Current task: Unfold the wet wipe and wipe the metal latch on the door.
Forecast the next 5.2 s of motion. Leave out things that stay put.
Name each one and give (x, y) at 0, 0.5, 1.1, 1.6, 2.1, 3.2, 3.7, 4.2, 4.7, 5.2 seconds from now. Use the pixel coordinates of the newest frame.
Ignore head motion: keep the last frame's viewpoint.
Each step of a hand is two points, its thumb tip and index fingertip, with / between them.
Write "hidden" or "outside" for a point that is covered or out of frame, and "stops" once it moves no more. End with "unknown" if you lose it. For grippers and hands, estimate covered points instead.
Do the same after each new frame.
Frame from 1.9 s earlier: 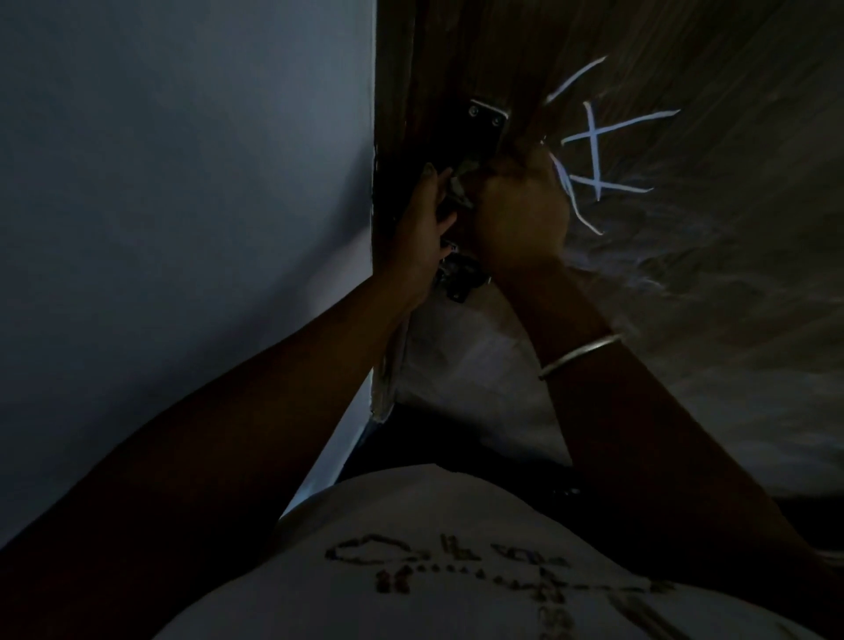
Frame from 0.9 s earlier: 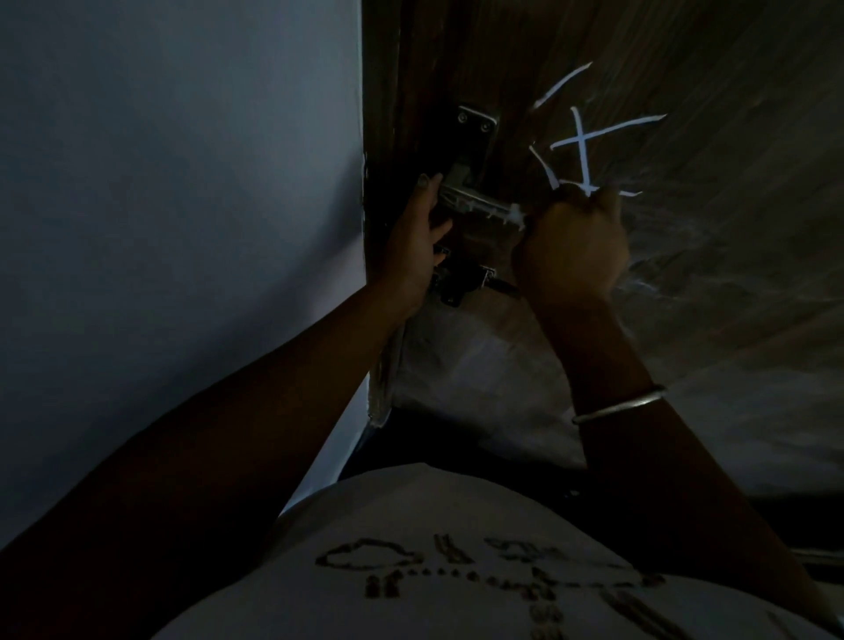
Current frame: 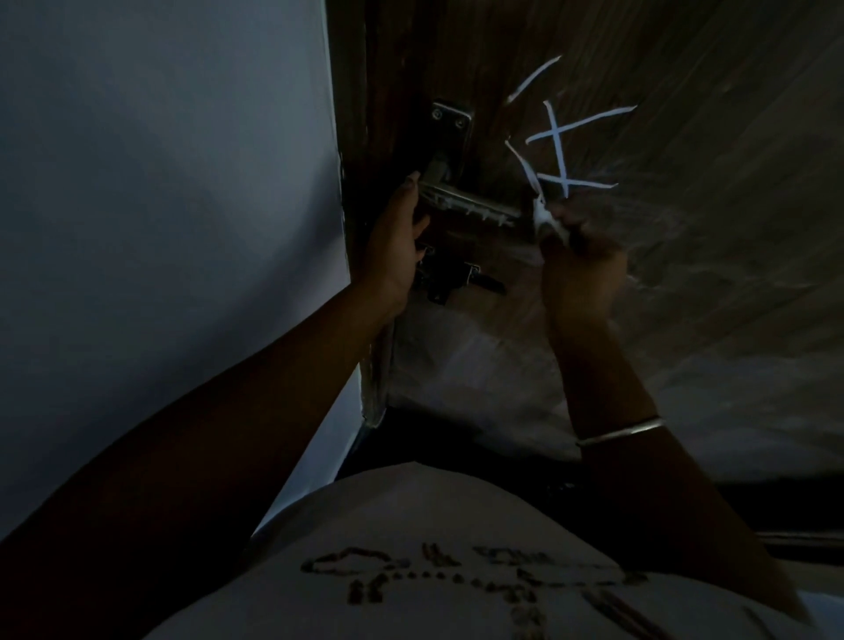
white wet wipe: (545, 220) (524, 234) (514, 249) (448, 232) (426, 219) (424, 222) (426, 199) (422, 193) (418, 184) (430, 180)
left hand: (407, 187)/(415, 172) (409, 188)/(417, 174) (409, 189)/(419, 177) (412, 180)/(431, 185) (403, 185)/(425, 184) (388, 169)/(425, 182) (369, 165)/(426, 179) (362, 169)/(417, 177) (362, 163)/(421, 179) (370, 159)/(424, 179)
right hand: (542, 222)/(543, 211) (526, 238)/(530, 222) (515, 250)/(510, 236) (452, 230)/(437, 216) (424, 218)/(414, 210) (440, 232)/(430, 222) (420, 221)/(429, 217) (415, 210)/(423, 213) (416, 199)/(425, 207) (424, 207)/(433, 198)

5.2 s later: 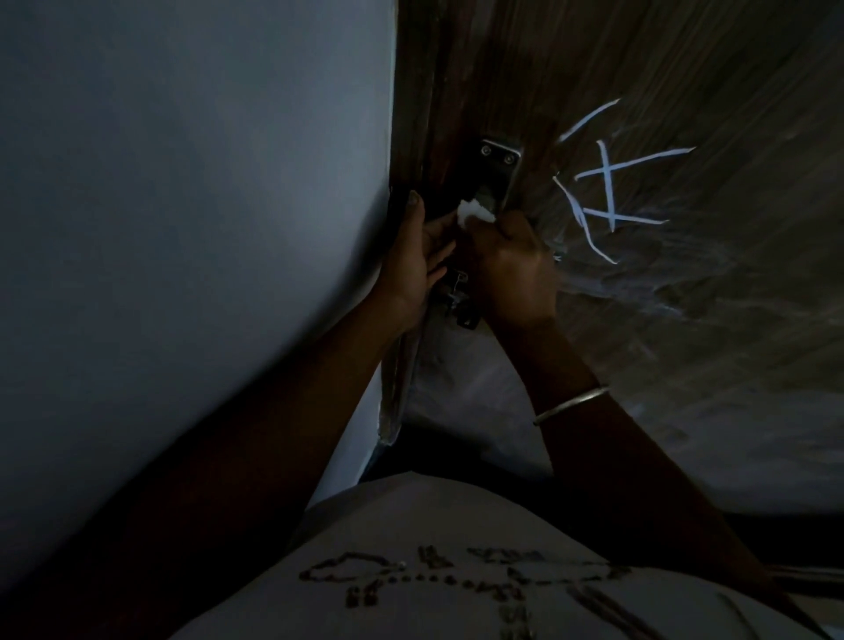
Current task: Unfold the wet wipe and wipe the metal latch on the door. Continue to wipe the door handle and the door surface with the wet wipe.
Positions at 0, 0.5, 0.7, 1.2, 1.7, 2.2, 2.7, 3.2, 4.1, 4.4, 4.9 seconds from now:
white wet wipe: (473, 212) (481, 227) (469, 223) (490, 221) (520, 233) (535, 246) (544, 254) (560, 248) (585, 245) (574, 196) (511, 73)
left hand: (417, 194)/(466, 211) (413, 206)/(464, 214) (419, 197)/(470, 213) (418, 206)/(469, 213) (477, 236)/(476, 207) (478, 235)/(479, 212) (478, 236)/(481, 214) (483, 241)/(484, 215) (492, 233)/(490, 210) (495, 207)/(498, 189) (504, 153)/(500, 138)
right hand: (466, 239)/(476, 231) (480, 248)/(483, 242) (466, 242)/(468, 239) (484, 239)/(493, 232) (514, 251)/(518, 241) (533, 264)/(534, 254) (545, 273)/(547, 275) (557, 271)/(560, 260) (592, 253)/(594, 234) (579, 229)/(575, 202) (486, 148)/(495, 106)

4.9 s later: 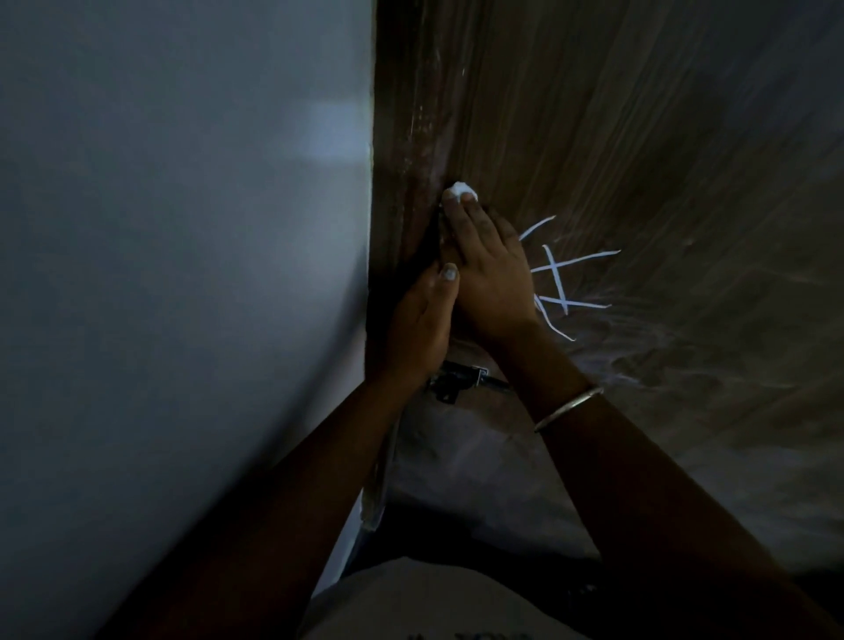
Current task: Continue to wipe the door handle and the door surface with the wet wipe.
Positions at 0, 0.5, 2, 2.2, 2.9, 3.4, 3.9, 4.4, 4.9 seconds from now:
white wet wipe: (462, 193) (482, 194) (540, 212) (546, 224) (584, 224) (611, 232) (622, 235) (614, 262) (610, 268)
left hand: (460, 261)/(457, 243) (457, 258)/(451, 239) (479, 277)/(476, 249) (489, 279)/(486, 252) (521, 295)/(508, 263) (537, 303)/(529, 261) (554, 304)/(541, 265) (575, 321)/(559, 274) (575, 331)/(546, 283)
right hand: (445, 252)/(451, 216) (460, 255)/(481, 204) (489, 274)/(527, 221) (505, 284)/(540, 234) (524, 283)/(572, 232) (552, 293)/(603, 239) (545, 288)/(610, 241) (551, 312)/(603, 264) (551, 320)/(602, 274)

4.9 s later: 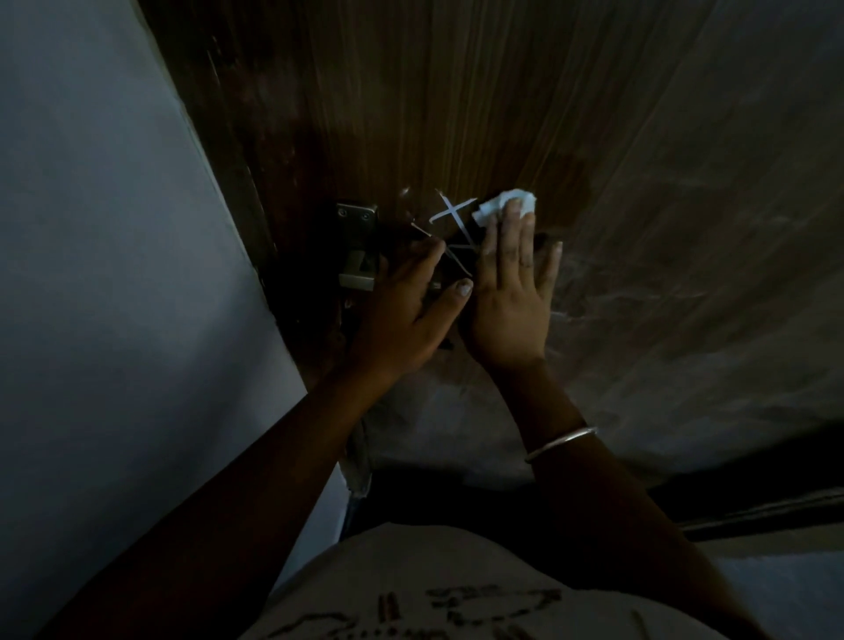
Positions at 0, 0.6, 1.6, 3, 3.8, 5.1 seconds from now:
white wet wipe: (506, 206) (543, 243) (488, 267) (457, 274) (399, 267) (397, 254)
left hand: (468, 281)/(443, 233) (467, 282)/(443, 235) (453, 312)/(430, 259) (376, 329)/(341, 257) (389, 329)/(356, 261) (394, 336)/(357, 265)
right hand: (459, 271)/(500, 214) (492, 294)/(530, 249) (454, 339)/(476, 278) (408, 337)/(443, 294) (388, 343)/(385, 301) (409, 308)/(389, 265)

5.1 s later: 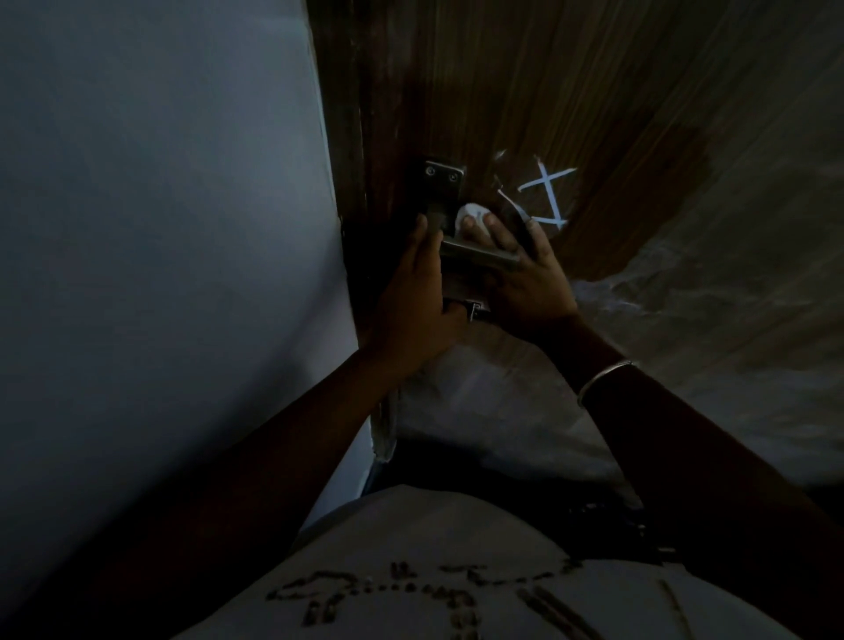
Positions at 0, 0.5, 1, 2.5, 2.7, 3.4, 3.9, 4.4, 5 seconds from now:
white wet wipe: (472, 219) (471, 227) (488, 150) (557, 154) (582, 168) (539, 186) (521, 189) (524, 200) (560, 224)
left hand: (463, 301)/(435, 223) (462, 294)/(438, 216) (463, 290)/(439, 212) (461, 286)/(449, 212) (461, 289)/(449, 215) stops
right hand: (475, 277)/(462, 229) (511, 257)/(480, 232) (514, 200)/(498, 159) (546, 229)/(556, 168) (541, 240)/(566, 179) (534, 250)/(534, 203) (517, 257)/(515, 209) (492, 277)/(516, 221) (507, 304)/(541, 236)

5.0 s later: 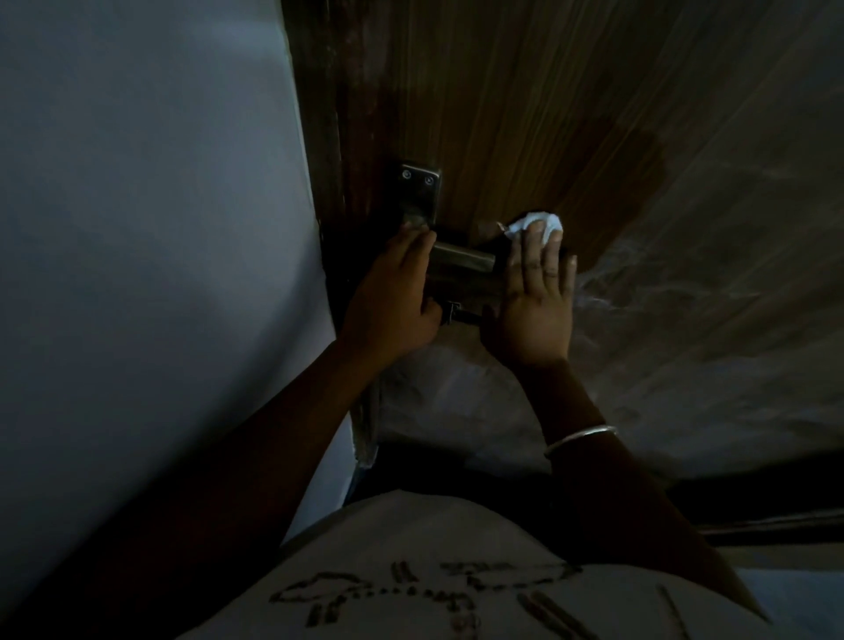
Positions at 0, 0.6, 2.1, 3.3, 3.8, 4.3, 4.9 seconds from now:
white wet wipe: (534, 226) (490, 233) (486, 239) (420, 221) (432, 226) (415, 217) (392, 205)
left hand: (436, 296)/(429, 223) (437, 292)/(428, 224) (435, 297)/(427, 229) (425, 294)/(401, 222) (425, 290)/(401, 223) (414, 304)/(396, 226) (420, 295)/(396, 223)
right hand: (486, 304)/(517, 238) (480, 304)/(478, 249) (487, 231)/(477, 227) (433, 210)/(438, 213) (427, 213)/(439, 216) (460, 230)/(476, 211) (399, 212)/(413, 206)

